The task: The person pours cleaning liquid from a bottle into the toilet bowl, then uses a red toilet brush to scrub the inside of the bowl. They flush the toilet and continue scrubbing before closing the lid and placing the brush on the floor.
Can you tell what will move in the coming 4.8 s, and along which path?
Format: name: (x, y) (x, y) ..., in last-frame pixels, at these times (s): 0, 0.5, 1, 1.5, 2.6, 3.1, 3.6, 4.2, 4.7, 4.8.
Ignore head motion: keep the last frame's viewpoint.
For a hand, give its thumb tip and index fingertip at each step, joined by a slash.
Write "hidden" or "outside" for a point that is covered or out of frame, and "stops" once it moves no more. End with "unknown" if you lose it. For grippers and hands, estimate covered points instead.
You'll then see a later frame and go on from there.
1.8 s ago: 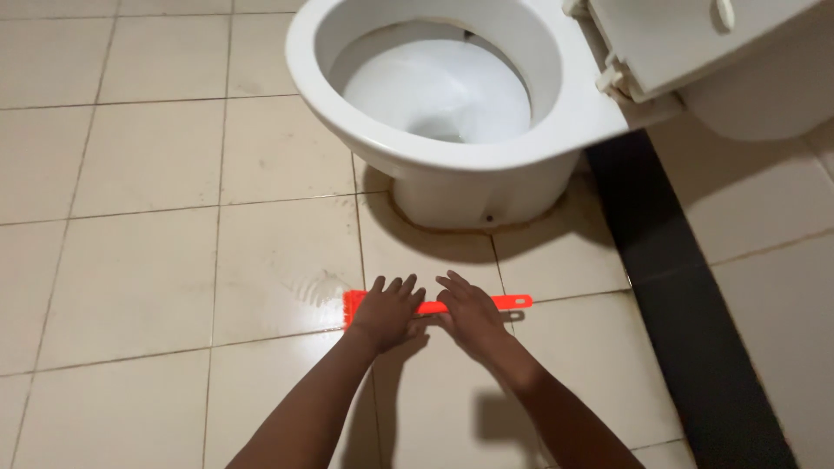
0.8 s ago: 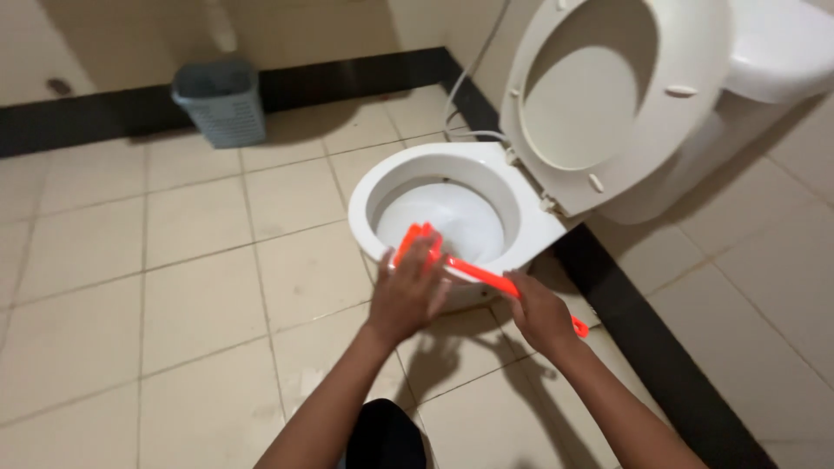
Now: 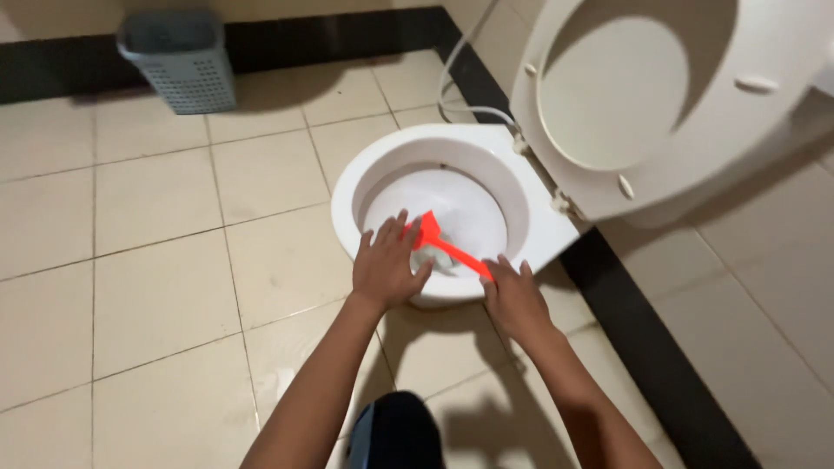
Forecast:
red toilet brush: (463, 258) (471, 242) (473, 226) (482, 246) (470, 243) (466, 212) (462, 209) (483, 247) (452, 213) (456, 226)
left hand: (430, 262)/(415, 218) (438, 250)/(424, 207) (449, 255)/(429, 222) (444, 250)/(429, 219) (437, 252)/(430, 219) (441, 254)/(432, 221) (444, 256)/(434, 224) (440, 251)/(431, 221) stops
right hand: (484, 280)/(486, 263) (489, 251)/(473, 234) (490, 233)/(472, 218) (504, 247)/(482, 243) (489, 248)/(470, 238) (480, 220)/(468, 207) (476, 218)/(463, 204) (506, 248)/(484, 244) (470, 224)/(454, 211) (474, 234)/(460, 224)

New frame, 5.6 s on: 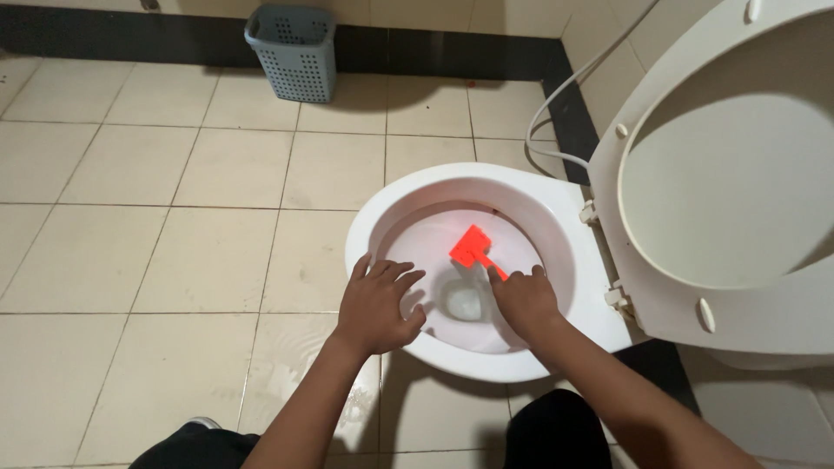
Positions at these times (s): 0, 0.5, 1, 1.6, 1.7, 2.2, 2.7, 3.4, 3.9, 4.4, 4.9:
red toilet brush: (496, 271) (505, 271) (510, 265) (484, 306) (485, 300) (488, 304) (472, 313) (497, 280) (491, 261) (427, 272) (462, 235)
left hand: (419, 311)/(419, 275) (421, 310)/(420, 276) (418, 314)/(416, 282) (430, 308)/(427, 273) (432, 310)/(430, 272) (419, 301)/(419, 267) (406, 303)/(409, 261) (390, 254)/(392, 211) stops
right hand: (514, 296)/(494, 268) (520, 292)/(498, 267) (526, 286)/(501, 261) (505, 318)/(484, 304) (494, 312)/(477, 293) (498, 311)/(481, 297) (482, 325)/(470, 315) (504, 306)/(496, 288) (503, 286)/(486, 257) (439, 290)/(428, 270) (474, 262)/(466, 238)

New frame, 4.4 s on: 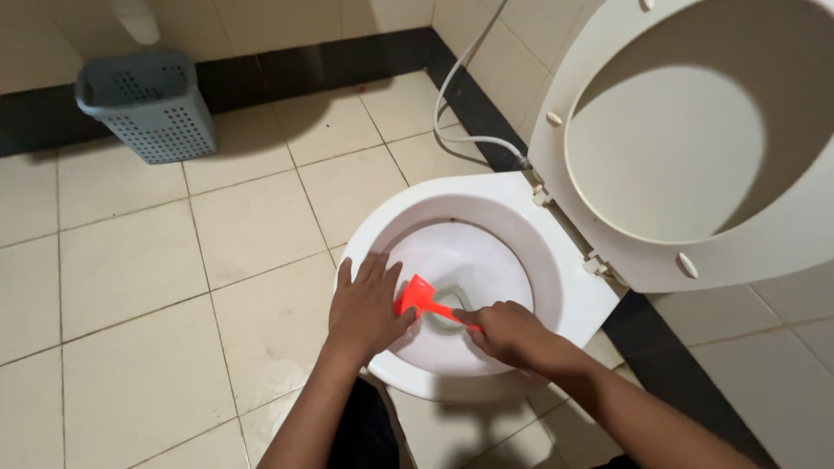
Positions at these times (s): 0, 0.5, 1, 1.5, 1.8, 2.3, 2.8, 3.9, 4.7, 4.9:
red toilet brush: (453, 317) (471, 264) (449, 288) (462, 331) (455, 323) (451, 313) (433, 292) (529, 302) (470, 314) (471, 318)
right hand: (474, 332)/(453, 313) (493, 288)/(474, 265) (461, 303)/(449, 285) (486, 345)/(462, 330) (475, 335)/(449, 318) (472, 331)/(451, 310) (460, 312)/(437, 293) (554, 310)/(586, 312) (513, 303)/(545, 335) (518, 308)/(545, 330)

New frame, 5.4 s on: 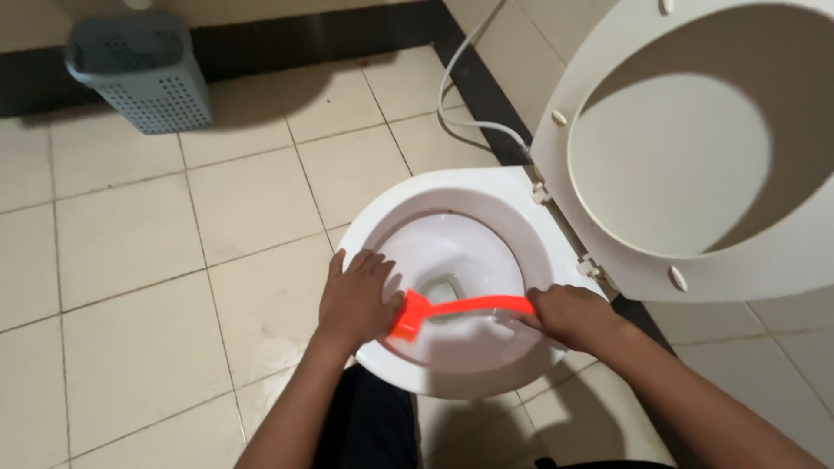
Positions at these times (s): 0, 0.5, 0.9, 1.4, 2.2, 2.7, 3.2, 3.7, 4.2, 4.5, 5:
red toilet brush: (470, 305) (463, 302) (467, 317) (452, 342) (441, 301) (539, 299) (459, 283) (505, 292) (512, 335) (481, 329) (444, 294)
left hand: (399, 298)/(390, 263) (400, 300)/(390, 267) (398, 299)/(386, 270) (395, 298)/(385, 269) (400, 308)/(391, 287) (400, 304)/(388, 277) (396, 305)/(387, 277) (390, 304)/(382, 276) (390, 301)/(380, 273) (391, 298)/(384, 274) (388, 299)/(383, 280)
right hand: (513, 318)/(540, 308) (503, 316)/(530, 325) (512, 318)/(531, 335) (506, 361)/(510, 371) (479, 321)/(494, 312) (565, 322)/(585, 323) (487, 307)/(503, 302) (534, 320)/(549, 334) (560, 362)/(543, 341) (512, 335)/(515, 336) (496, 325)/(480, 301)

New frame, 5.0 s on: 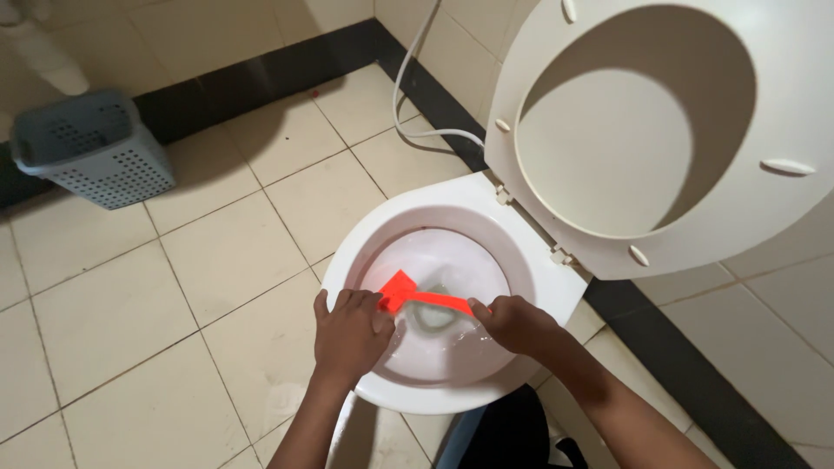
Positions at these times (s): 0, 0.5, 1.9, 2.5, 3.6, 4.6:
red toilet brush: (440, 300) (480, 289) (485, 280) (494, 289) (478, 338) (551, 296)
left hand: (387, 319)/(379, 300) (390, 317)/(378, 297) (371, 314)/(382, 291) (395, 315)/(390, 288) (397, 314)/(389, 287) (389, 313)/(383, 283)
right hand: (495, 320)/(475, 300) (505, 310)/(527, 312) (505, 300)/(533, 295) (521, 304)/(545, 300) (517, 342)/(544, 353) (573, 309)/(607, 307)

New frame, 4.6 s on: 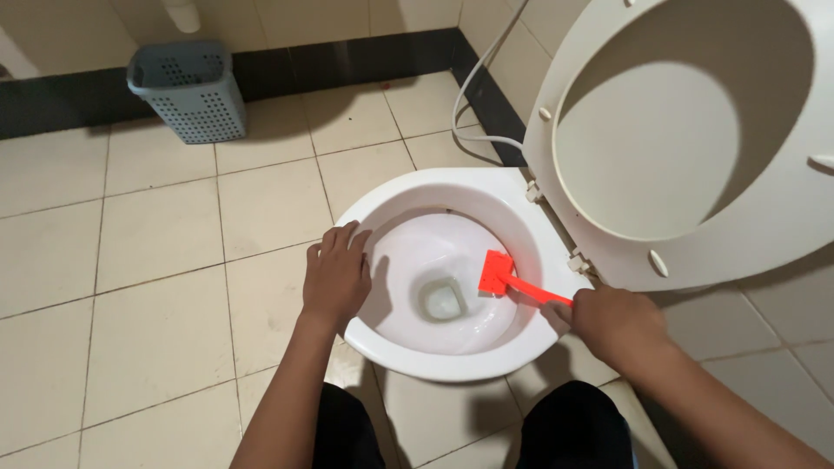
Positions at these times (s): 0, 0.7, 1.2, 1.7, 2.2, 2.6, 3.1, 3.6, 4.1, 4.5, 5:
red toilet brush: (536, 293) (434, 292) (442, 310) (516, 325) (484, 275) (432, 312) (523, 284) (445, 274) (472, 340) (536, 295) (451, 265)
right hand: (554, 310)/(593, 320) (463, 307)/(493, 328) (472, 325)/(505, 347) (546, 326)/(568, 342) (499, 294)/(528, 301) (462, 327)/(489, 349) (541, 307)/(575, 315) (468, 299)/(497, 299) (495, 354)/(527, 364) (553, 315)/(589, 330) (470, 284)/(503, 291)

